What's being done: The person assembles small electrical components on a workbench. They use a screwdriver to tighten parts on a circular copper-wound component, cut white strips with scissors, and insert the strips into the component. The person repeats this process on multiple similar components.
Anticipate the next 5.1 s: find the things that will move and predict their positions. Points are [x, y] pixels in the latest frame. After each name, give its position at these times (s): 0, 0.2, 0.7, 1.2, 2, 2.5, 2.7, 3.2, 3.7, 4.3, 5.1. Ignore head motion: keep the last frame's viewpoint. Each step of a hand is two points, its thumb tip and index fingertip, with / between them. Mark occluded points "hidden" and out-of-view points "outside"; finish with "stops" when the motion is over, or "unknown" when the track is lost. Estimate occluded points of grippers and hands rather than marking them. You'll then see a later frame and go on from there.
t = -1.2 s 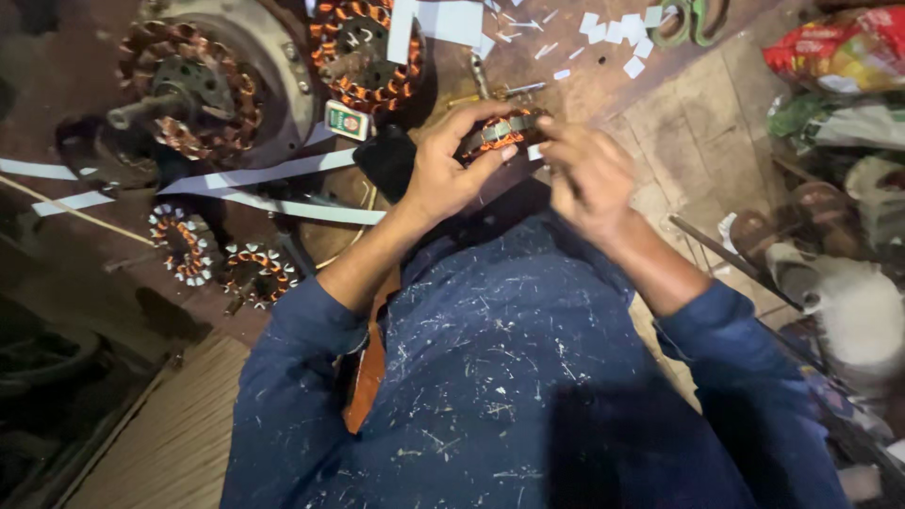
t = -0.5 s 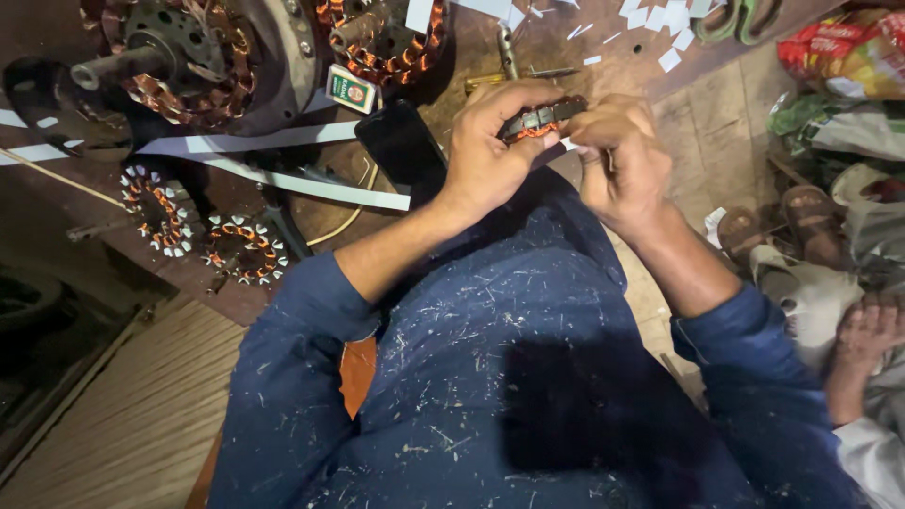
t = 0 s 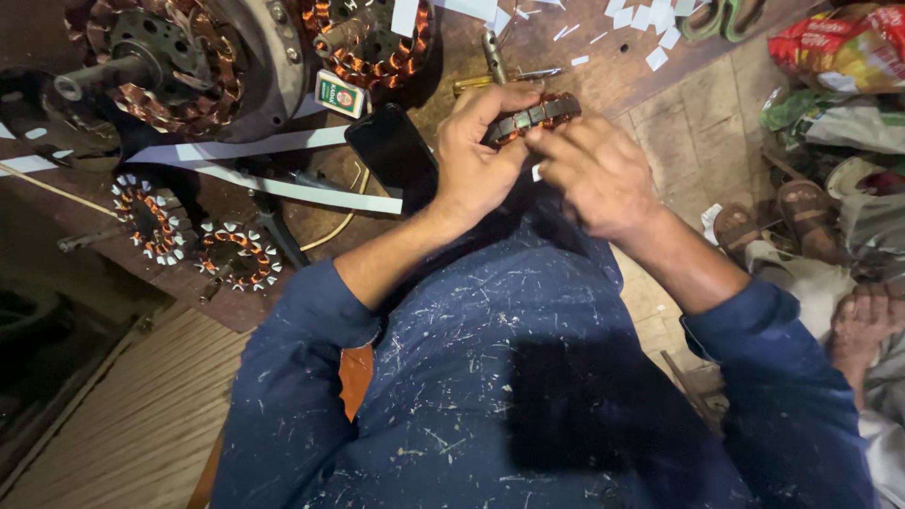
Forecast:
small copper-wound stator with shaft: [533, 119] [520, 119] [528, 121] [535, 123] [520, 162] [526, 110] [518, 118] [532, 115] [530, 124] [522, 62] [527, 110]
yellow-handled screwdriver: [495, 79] [495, 79] [495, 79] [495, 79] [505, 57] [646, 77] [616, 83] [686, 88] [639, 27] [564, 2] [564, 2]
small white paper strip: [537, 173] [528, 136] [549, 127] [554, 126] hidden hidden hidden hidden hidden hidden hidden
small white paper strip: hidden hidden hidden hidden hidden hidden hidden hidden hidden outside [545, 118]
left hand: [531, 131]/[531, 95] [533, 134]/[533, 95] [537, 133]/[532, 98] [539, 134]/[536, 101] [509, 200]/[514, 173] [534, 131]/[524, 89] [531, 131]/[521, 96] [539, 132]/[543, 88] [538, 149]/[530, 86] [489, 274]/[426, 140] [523, 130]/[527, 91]
right hand: [544, 182]/[543, 160] [562, 159]/[554, 128] [577, 144]/[563, 132] [570, 148]/[571, 130] [563, 74]/[560, 57] [574, 109]/[625, 66] [558, 114]/[597, 79] [601, 112]/[645, 88] [588, 81]/[605, 47] [589, 7]/outside [570, 141]/[562, 124]

